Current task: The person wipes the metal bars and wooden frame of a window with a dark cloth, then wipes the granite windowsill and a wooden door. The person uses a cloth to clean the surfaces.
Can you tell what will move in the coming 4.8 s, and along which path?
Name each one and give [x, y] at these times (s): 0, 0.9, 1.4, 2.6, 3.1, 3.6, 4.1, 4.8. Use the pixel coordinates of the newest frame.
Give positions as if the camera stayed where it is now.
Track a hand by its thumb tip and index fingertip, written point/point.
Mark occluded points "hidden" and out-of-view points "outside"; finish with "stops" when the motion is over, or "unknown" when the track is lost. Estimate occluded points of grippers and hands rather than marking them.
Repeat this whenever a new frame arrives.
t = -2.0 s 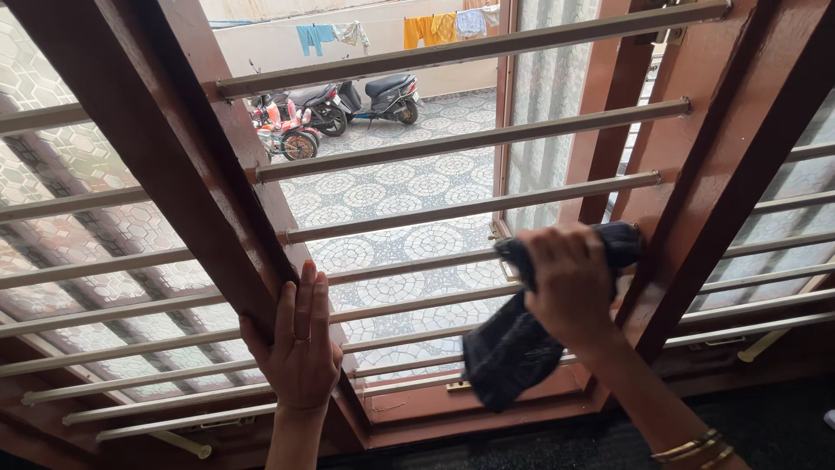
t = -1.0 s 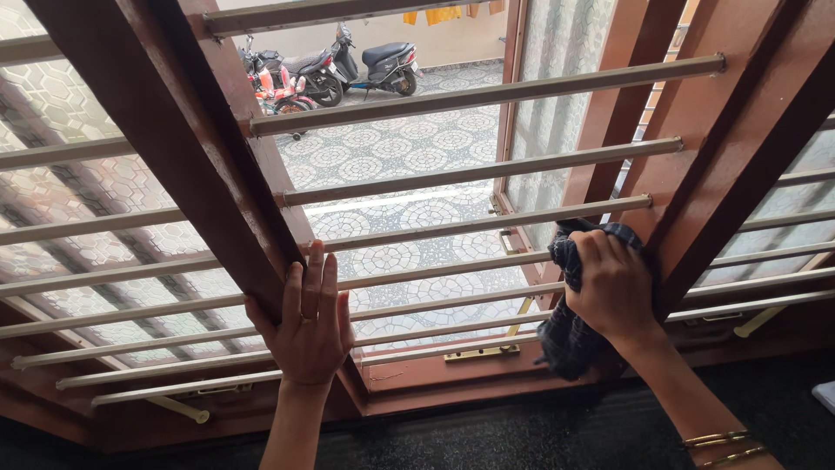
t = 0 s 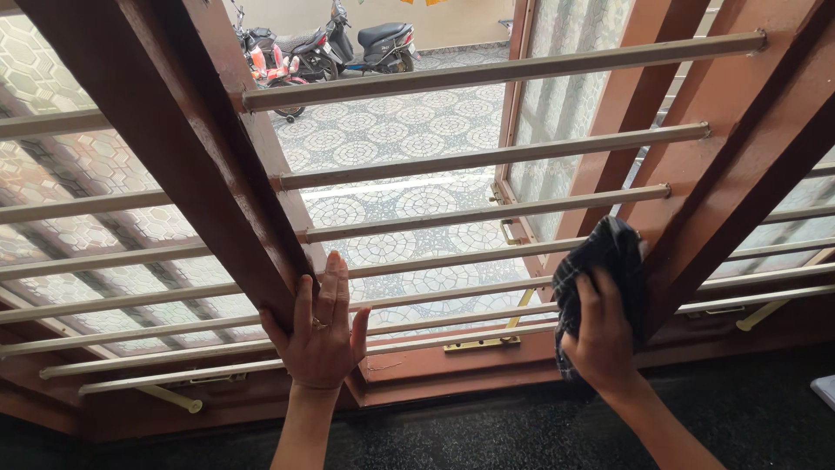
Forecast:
dark plaid cloth: [598, 287] [584, 305] [461, 339] [548, 372] [447, 382] [471, 372] [551, 368] [485, 413]
left hand: [367, 301]/[341, 265] [351, 298]/[339, 266] [350, 303]/[340, 267] [350, 308]/[348, 275] [347, 312]/[348, 274] [346, 312]/[348, 275] [345, 311]/[348, 274] [372, 378]/[383, 353]
right hand: [566, 317]/[568, 274] [536, 303]/[529, 270] [475, 318]/[458, 287] [546, 328]/[534, 299] [447, 338]/[426, 313] [457, 392]/[429, 356] [546, 354]/[534, 319] [497, 424]/[474, 384]

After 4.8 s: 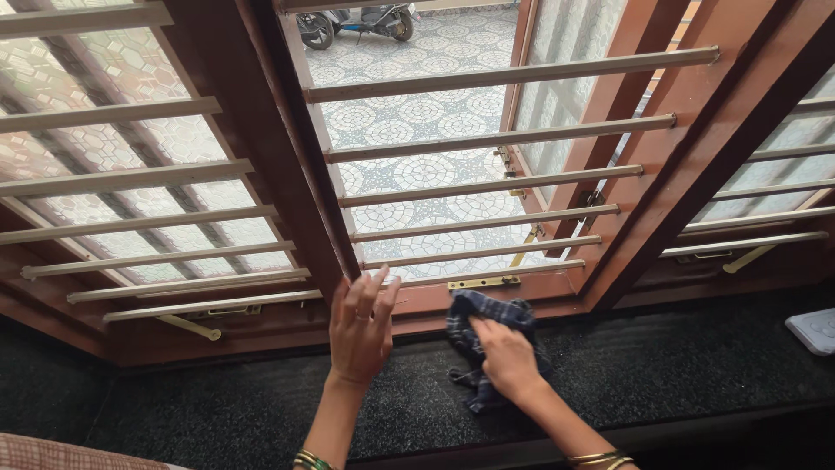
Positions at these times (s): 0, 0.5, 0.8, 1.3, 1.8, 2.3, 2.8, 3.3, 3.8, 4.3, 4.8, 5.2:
dark plaid cloth: [485, 339] [580, 376] [593, 370] [466, 400] outside outside outside outside outside outside outside outside
left hand: [384, 299]/[395, 274] [470, 361]/[468, 337] [466, 362]/[459, 337] [420, 373]/[418, 361] [481, 384]/[469, 356] [566, 413]/[534, 360] outside outside outside outside outside outside
right hand: [496, 348]/[476, 315] [608, 356]/[593, 337] [583, 368]/[593, 323] [484, 450]/[451, 424] outside/[635, 456] outside outside outside [546, 403]/[562, 392] [501, 354]/[506, 359] outside outside/[472, 373]

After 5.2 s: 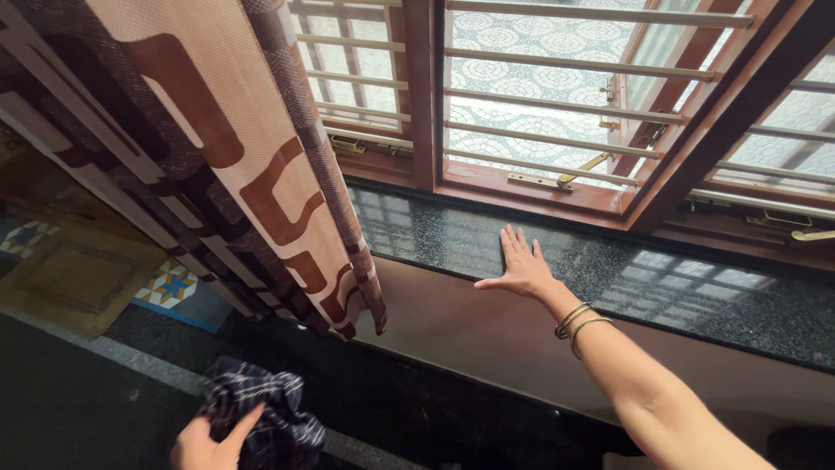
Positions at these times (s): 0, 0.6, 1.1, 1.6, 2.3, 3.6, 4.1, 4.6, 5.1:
dark plaid cloth: [265, 411] [386, 331] [379, 332] [213, 391] [227, 351] hidden hidden hidden hidden
left hand: [258, 407]/[235, 411] [383, 323]/[373, 313] [376, 324]/[364, 320] [219, 380]/[181, 397] [226, 372]/[218, 356] unknown
right hand: [473, 290]/[498, 227] [504, 288]/[508, 277] [472, 319]/[471, 321] [392, 374]/[366, 342] [443, 362]/[440, 340] unknown

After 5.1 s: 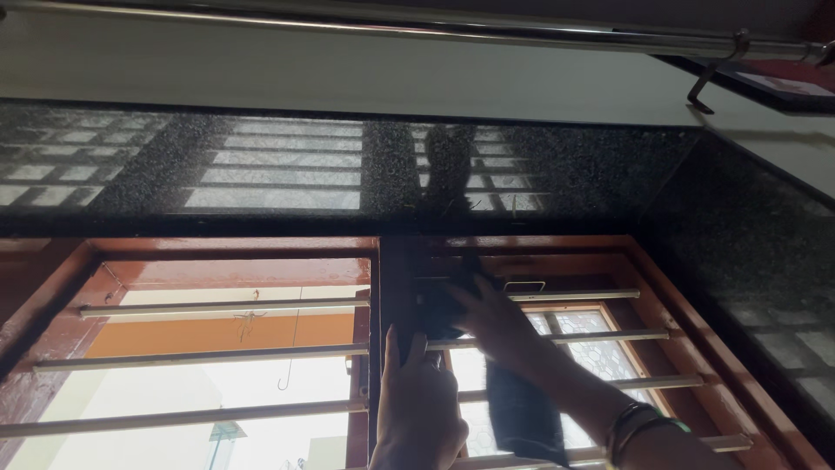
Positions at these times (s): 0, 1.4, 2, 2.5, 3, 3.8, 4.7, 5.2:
dark plaid cloth: [502, 359] [575, 416] [742, 451] outside outside outside outside outside
left hand: [448, 414]/[436, 392] [433, 418]/[432, 322] [445, 469]/[449, 387] [442, 461]/[451, 386] outside/[448, 425] outside/[462, 465] outside outside
right hand: [485, 332]/[459, 321] [495, 360]/[482, 336] [638, 342]/[636, 350] [514, 431]/[497, 413] [545, 441]/[522, 399] [606, 410]/[579, 403] outside/[559, 440] outside/[663, 420]

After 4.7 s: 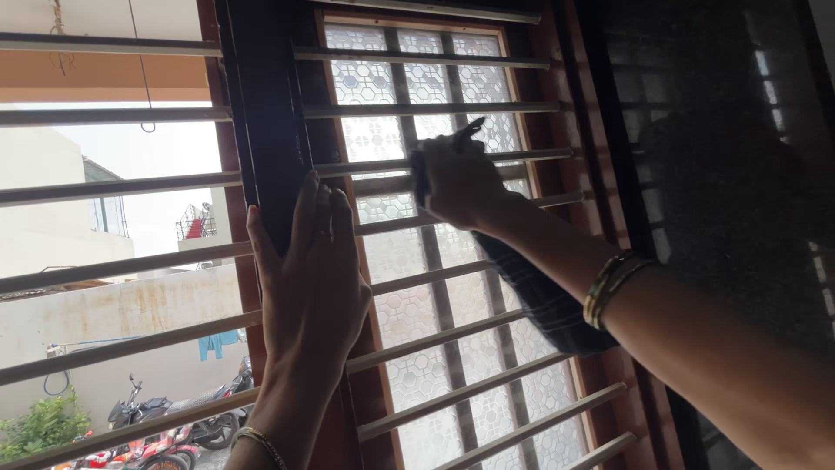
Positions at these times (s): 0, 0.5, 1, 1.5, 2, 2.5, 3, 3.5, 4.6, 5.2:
dark plaid cloth: [522, 261] [570, 248] [400, 354] [611, 303] [421, 345] [587, 309] [420, 397] [569, 353] [432, 440] [623, 414]
left hand: [337, 257]/[332, 199] [336, 279]/[336, 220] [379, 262]/[339, 216] [397, 319]/[348, 268] [350, 327]/[352, 271] [343, 356]/[351, 302] [336, 372]/[351, 301] [336, 379]/[351, 320] [372, 427]/[362, 371] [340, 458]/[356, 382]
right hand: [431, 194]/[432, 158] [536, 184]/[519, 141] [331, 262]/[329, 219] [546, 217]/[544, 197] [384, 249]/[376, 219] [543, 207]/[533, 184] [373, 327]/[369, 285] [478, 292]/[467, 271] [375, 398]/[369, 339] [539, 316]/[535, 291]

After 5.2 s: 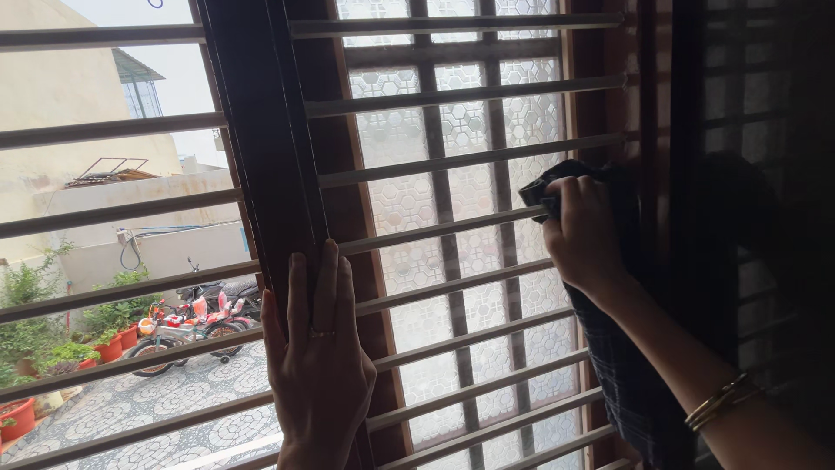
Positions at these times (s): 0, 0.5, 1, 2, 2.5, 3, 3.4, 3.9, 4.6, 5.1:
dark plaid cloth: [620, 320] [455, 346] [589, 372] [556, 339] [569, 371] [496, 408] [482, 443] [569, 411] [633, 418] outside
left hand: [326, 330]/[341, 264] [332, 324]/[344, 272] [339, 390]/[354, 330] [340, 384]/[356, 334] [342, 387]/[355, 336] [346, 431]/[359, 370] [351, 425]/[364, 373] [356, 449]/[367, 398] stops
right hand: [549, 218]/[549, 190] [446, 262]/[443, 216] [549, 312]/[544, 266] [495, 308]/[479, 272] [578, 271]/[563, 242] [456, 382]/[437, 349] [473, 350]/[467, 324] [496, 352]/[490, 327] [600, 325]/[579, 300] [384, 448]/[375, 398]

